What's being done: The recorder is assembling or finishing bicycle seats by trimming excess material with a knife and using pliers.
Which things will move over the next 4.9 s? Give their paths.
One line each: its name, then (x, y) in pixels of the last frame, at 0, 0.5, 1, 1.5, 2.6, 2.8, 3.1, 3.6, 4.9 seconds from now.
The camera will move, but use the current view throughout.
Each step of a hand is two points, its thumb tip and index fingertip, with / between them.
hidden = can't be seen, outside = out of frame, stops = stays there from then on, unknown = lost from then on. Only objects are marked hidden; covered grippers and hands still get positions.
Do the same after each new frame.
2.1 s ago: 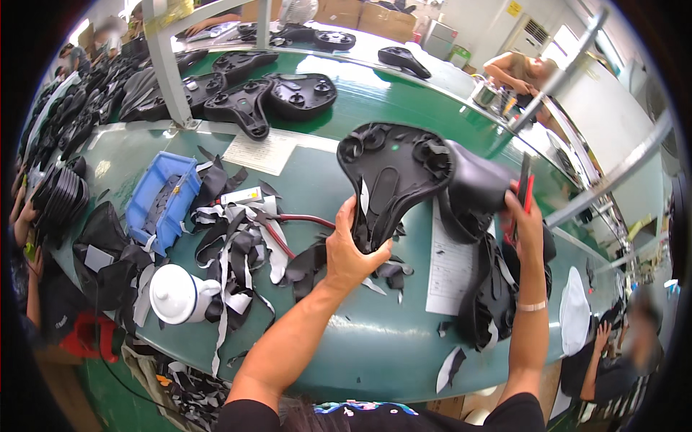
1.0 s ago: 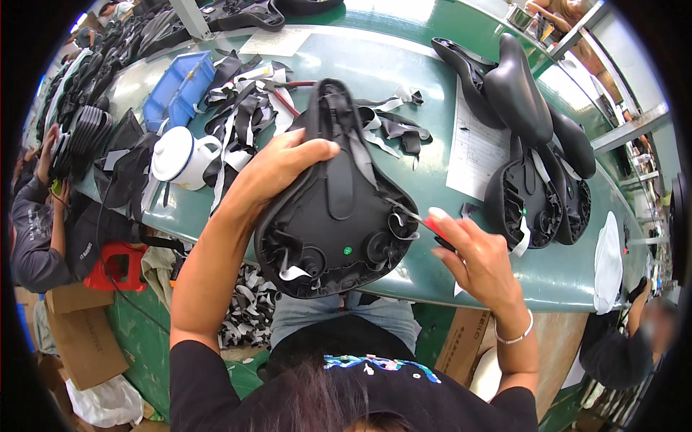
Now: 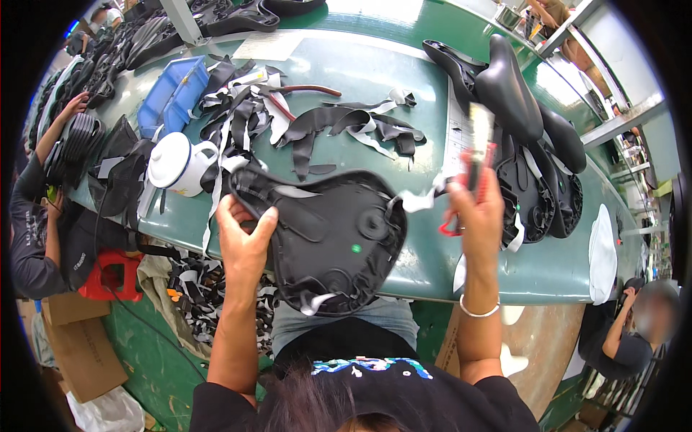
red utility knife: (474, 173) (445, 231) (410, 226) (418, 218) (448, 287) (438, 262) (416, 262) (439, 212) (447, 217)
black bicycle saddle: (328, 235) (337, 239) (326, 242) (341, 224) (355, 281) (352, 265) (354, 235) (350, 246) (414, 208)
left hand: (271, 204)/(247, 188) (366, 197)/(371, 200) (340, 139)/(370, 176) (344, 161)/(327, 169) (285, 293)/(279, 264) (331, 306)/(312, 255) (330, 257)/(308, 216) (335, 272)/(302, 231) (418, 179)/(412, 192)
right hand: (446, 187)/(457, 156) (434, 248)/(442, 205) (416, 259)/(419, 217) (425, 242)/(420, 209) (450, 304)/(444, 267) (441, 278)/(438, 238) (412, 278)/(425, 241) (412, 231)/(449, 184) (453, 258)/(458, 213)

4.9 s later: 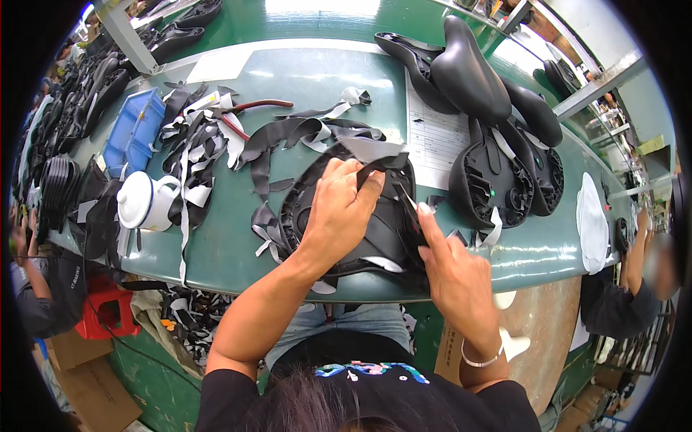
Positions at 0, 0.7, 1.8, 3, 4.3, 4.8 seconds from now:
red utility knife: (414, 216) (469, 191) (345, 329) (366, 192) (382, 235) (410, 237)
black bicycle saddle: (362, 221) (337, 188) (268, 18) (268, 18) hidden hidden
black bicycle saddle: (469, 77) (469, 77) (298, 246) (290, 255) (304, 261) (305, 254)
left hand: (378, 182)/(375, 195) (293, 136)/(295, 158) (251, 190)/(273, 185) (241, 231)/(234, 208) (285, 179)/(295, 187) (340, 206)/(318, 206)
right hand: (428, 257)/(425, 211) (458, 198)/(466, 186) (375, 325)/(355, 313) (369, 220)/(376, 165) (406, 266)/(387, 225) (410, 258)/(403, 220)

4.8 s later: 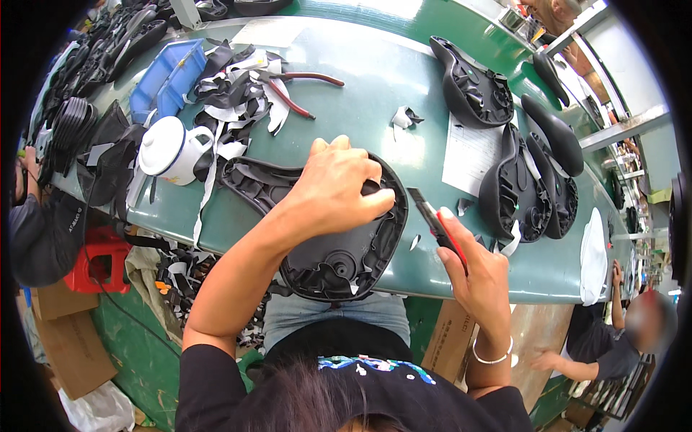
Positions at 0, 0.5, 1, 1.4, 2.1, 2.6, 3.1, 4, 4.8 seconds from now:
red utility knife: (443, 232) (420, 237) (425, 233) (427, 220) (429, 263) (404, 263) (426, 276) (455, 227) (470, 209)
black bicycle saddle: (335, 232) (346, 222) (344, 215) (349, 262) (338, 290) (332, 291) (336, 285) (324, 234) outside
left hand: (383, 190)/(360, 186) (322, 110)/(342, 132) (350, 146)/(335, 159) (294, 198)/(336, 198) (343, 280)/(325, 271) (323, 219)/(321, 238) (277, 358)/(277, 324) (341, 288)/(305, 248) (339, 276)/(364, 251)
right hand: (439, 253)/(441, 215) (422, 267)/(429, 225) (437, 257)/(431, 223) (445, 238)/(425, 208) (442, 282)/(427, 241) (427, 295)/(409, 254) (435, 300)/(428, 259) (410, 260)/(440, 212) (482, 215)/(483, 198)

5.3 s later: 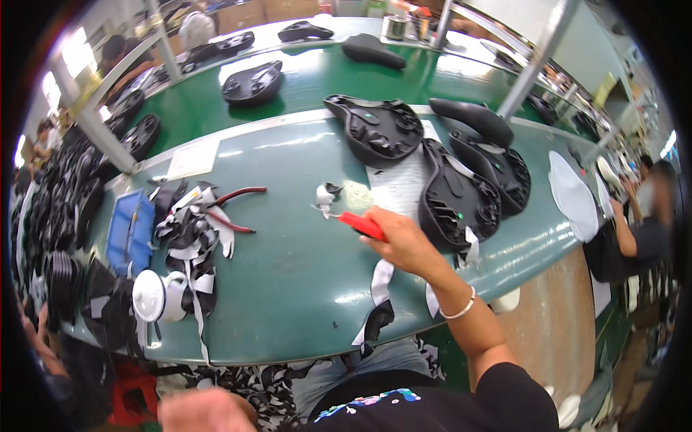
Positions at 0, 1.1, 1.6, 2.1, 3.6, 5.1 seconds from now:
red utility knife: (360, 225) (388, 194) (387, 189) (386, 193) (252, 237) (211, 239)
red-handled pliers: (227, 206) (227, 206) (227, 206) (227, 206) (302, 216) (213, 177)
right hand: (366, 238)/(372, 223) (370, 202)/(377, 197) (369, 199)/(374, 194) (369, 202)/(376, 198) (300, 234)/(302, 224) (215, 191)/(220, 177)

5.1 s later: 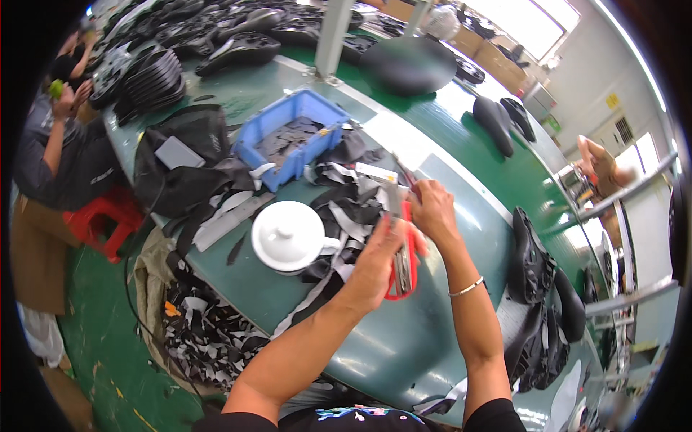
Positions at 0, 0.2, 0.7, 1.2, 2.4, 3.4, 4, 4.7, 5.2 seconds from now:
red utility knife: (401, 248) (404, 236) (513, 172) (500, 153) (470, 370) (506, 339) (490, 363) (460, 367) (451, 382)
black bicycle saddle: (493, 122) (493, 122) (493, 122) (470, 123) (340, 317) (352, 343) (348, 347) (354, 356) (376, 347)
red-handled pliers: (409, 176) (424, 205) stops
left hand: (395, 223)/(413, 229) (389, 223)/(413, 224) (433, 295)/(423, 286) (426, 308)/(417, 300) (419, 303)/(405, 306) (365, 344)/(345, 318) (452, 371)/(428, 357) (452, 336)/(445, 342) (469, 338)/(472, 318)
right hand: (403, 191)/(414, 183) (408, 248)/(411, 230) (508, 159)/(509, 159) (498, 139)/(501, 142) (459, 382)/(481, 359) (490, 343)/(502, 323) (481, 376)/(497, 349) (457, 386)/(466, 358) (450, 399)/(462, 373)

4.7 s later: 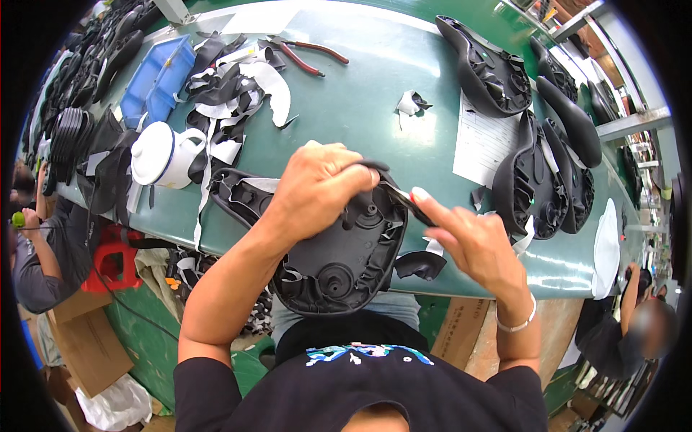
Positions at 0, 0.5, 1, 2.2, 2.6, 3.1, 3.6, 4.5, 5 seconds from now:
red utility knife: (419, 211) (413, 236) (435, 199) (463, 303) (455, 248) (443, 301) (451, 263) (564, 74) (462, 1)
black bicycle saddle: (333, 243) (332, 229) (339, 193) (392, 274) (374, 248) (376, 225) (380, 186) (341, 24) outside
left hand: (356, 165)/(357, 177) (328, 147)/(333, 120) (262, 97)/(305, 110) (350, 44)/(376, 85) (380, 187)/(353, 151) (237, 72)/(237, 93) (182, 52)/(218, 68) (324, 46)/(338, 61) (393, 101)/(385, 106)
right hand: (430, 240)/(416, 195) (424, 261)/(422, 218) (447, 223)/(432, 183) (461, 323)/(470, 284) (466, 275)/(468, 238) (445, 320)/(453, 281) (454, 283)/(459, 244) (536, 61)/(537, 64) outside

